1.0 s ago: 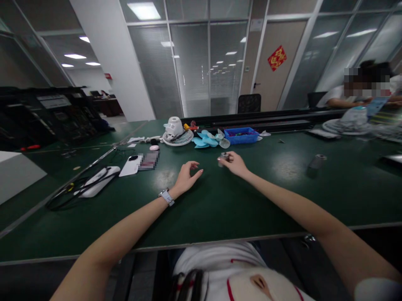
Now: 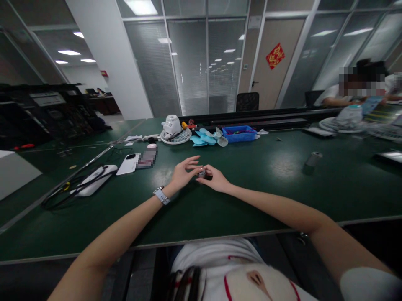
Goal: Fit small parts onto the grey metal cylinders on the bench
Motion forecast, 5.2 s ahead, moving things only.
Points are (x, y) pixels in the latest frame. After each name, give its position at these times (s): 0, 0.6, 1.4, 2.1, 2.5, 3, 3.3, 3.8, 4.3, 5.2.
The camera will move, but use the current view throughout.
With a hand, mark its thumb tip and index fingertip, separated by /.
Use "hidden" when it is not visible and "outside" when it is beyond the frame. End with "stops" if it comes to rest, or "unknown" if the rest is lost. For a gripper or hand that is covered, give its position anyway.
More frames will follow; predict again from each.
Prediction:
grey metal cylinder: (202, 174) (203, 173) (274, 149) (272, 151) (272, 151) (272, 151) (272, 151) (274, 149) (274, 149) (213, 168)
small dark metal part: hidden (196, 173) (196, 176) (218, 156) (229, 145) hidden hidden hidden (275, 146) (214, 162)
left hand: (202, 168)/(199, 156) (197, 172)/(194, 165) (187, 163)/(189, 166) (188, 164)/(189, 167) (188, 165)/(189, 167) (188, 164)/(189, 167) (188, 165)/(189, 167) (188, 165)/(189, 167) (188, 165)/(189, 167) (204, 177)/(205, 166)
right hand: (197, 181)/(200, 173) (199, 180)/(201, 172) (269, 148)/(275, 146) (196, 186)/(190, 179) (233, 149)/(228, 146) (275, 143)/(273, 140) (276, 144)/(274, 141) (270, 146)/(275, 146) (268, 148)/(276, 146) (209, 171)/(213, 165)

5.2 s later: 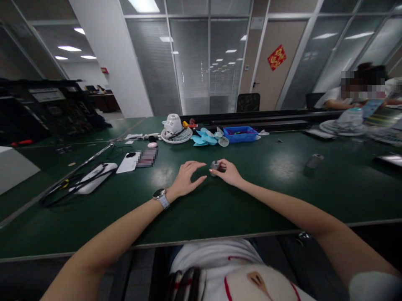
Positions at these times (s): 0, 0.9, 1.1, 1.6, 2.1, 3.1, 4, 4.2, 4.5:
grey metal cylinder: (214, 168) (209, 173) (212, 170) (278, 150) (274, 153) stops
small dark metal part: (215, 162) (201, 174) (201, 174) (199, 176) (199, 176) hidden hidden hidden hidden
left hand: (204, 177)/(206, 166) (201, 174)/(201, 162) (200, 175)/(200, 163) (192, 167)/(192, 166) stops
right hand: (210, 172)/(214, 165) (205, 181)/(207, 172) (208, 176)/(210, 167) (272, 149)/(281, 147) (228, 154)/(226, 146) (273, 139)/(274, 132) (276, 146)/(276, 144) (276, 146)/(276, 146) (275, 147)/(273, 146)

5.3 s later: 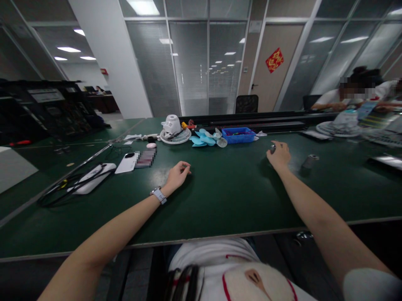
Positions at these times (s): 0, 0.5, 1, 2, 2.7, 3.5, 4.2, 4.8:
grey metal cylinder: (272, 151) (272, 151) (206, 171) (213, 163) (271, 151) stops
small dark metal part: hidden (273, 147) (207, 165) (200, 176) (198, 177) (229, 146) hidden hidden
left hand: (189, 167)/(189, 167) (189, 167)/(190, 167) (194, 165)/(195, 164) (198, 174)/(199, 175) (184, 163)/(186, 164) (188, 165)/(189, 166) stops
right hand: (269, 150)/(273, 143) (265, 150)/(271, 150) (204, 175)/(205, 168) (210, 166)/(212, 160) (265, 152)/(279, 147) (234, 151)/(228, 147) (274, 144)/(272, 141) (274, 144)/(273, 142)

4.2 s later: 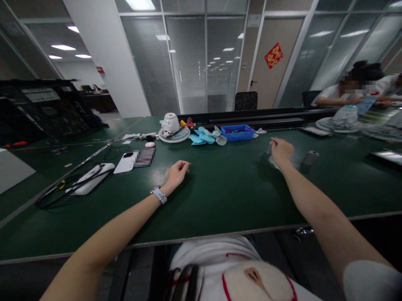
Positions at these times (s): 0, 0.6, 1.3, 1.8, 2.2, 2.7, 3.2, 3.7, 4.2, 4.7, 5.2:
grey metal cylinder: (270, 150) (270, 150) (270, 150) (272, 148) (273, 148) (233, 150) (206, 170) (205, 171) (241, 145) (274, 150) (274, 150)
small dark metal part: hidden hidden hidden (274, 145) (274, 145) (235, 145) (218, 157) (198, 171) (196, 174) (196, 174) hidden
left hand: (188, 164)/(189, 165) (189, 164)/(189, 165) (189, 164)/(190, 165) (190, 166)/(191, 165) (190, 166)/(191, 165) (191, 165)/(192, 164) (207, 168)/(207, 163) (198, 171)/(196, 164) (190, 163)/(190, 162) stops
right hand: (274, 141)/(272, 138) (274, 141)/(272, 139) (269, 142)/(270, 146) (266, 145)/(271, 145) (266, 147)/(271, 146) (230, 150)/(232, 147) (203, 177)/(202, 169) (203, 178)/(202, 170) (235, 146)/(240, 141) (267, 145)/(282, 138) (196, 182)/(189, 179)

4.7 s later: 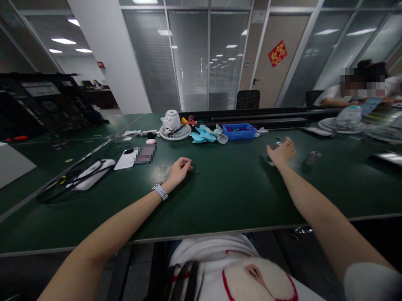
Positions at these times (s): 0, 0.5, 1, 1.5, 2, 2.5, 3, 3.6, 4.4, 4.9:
grey metal cylinder: (276, 148) (276, 148) (276, 148) (276, 148) (276, 148) (277, 148) (278, 148) (236, 149) (206, 170) (207, 169)
small dark metal part: (197, 172) hidden hidden hidden hidden hidden (279, 144) (238, 144) (216, 161) (201, 173)
left hand: (190, 162)/(190, 162) (191, 162)/(190, 162) (192, 163)/(191, 163) (192, 163)/(192, 163) (192, 164)/(192, 163) (192, 164)/(192, 163) (192, 164)/(192, 164) (194, 164)/(195, 163) (204, 162)/(206, 163) (200, 173)/(200, 172)
right hand: (269, 144)/(284, 138) (197, 180)/(190, 177) (265, 141)/(263, 137) (279, 142)/(277, 138) (279, 143)/(280, 143) (277, 143)/(277, 146) (272, 146)/(276, 146) (232, 146)/(234, 147) (202, 178)/(201, 170) (205, 174)/(204, 165)

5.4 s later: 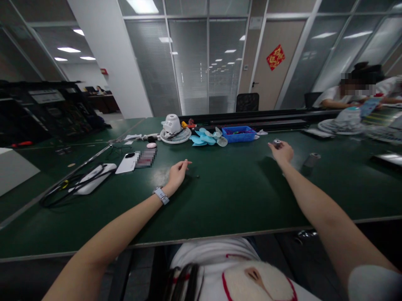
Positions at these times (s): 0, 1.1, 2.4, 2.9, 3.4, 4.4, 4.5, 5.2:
grey metal cylinder: (276, 145) (274, 151) (274, 151) (274, 151) (275, 150) (203, 172) stops
small dark metal part: (197, 176) (200, 179) hidden hidden (277, 146) hidden hidden (196, 173)
left hand: (188, 160)/(191, 164) (188, 160)/(191, 167) (190, 161)/(192, 168) (190, 161)/(192, 169) (191, 162)/(192, 169) (201, 168)/(203, 167) (203, 169)/(205, 169) (198, 173)/(194, 168)
right hand: (269, 144)/(276, 143) (209, 178)/(199, 180) (276, 144)/(270, 142) (273, 146)/(271, 142) (268, 151)/(276, 149) (199, 179)/(201, 171) stops

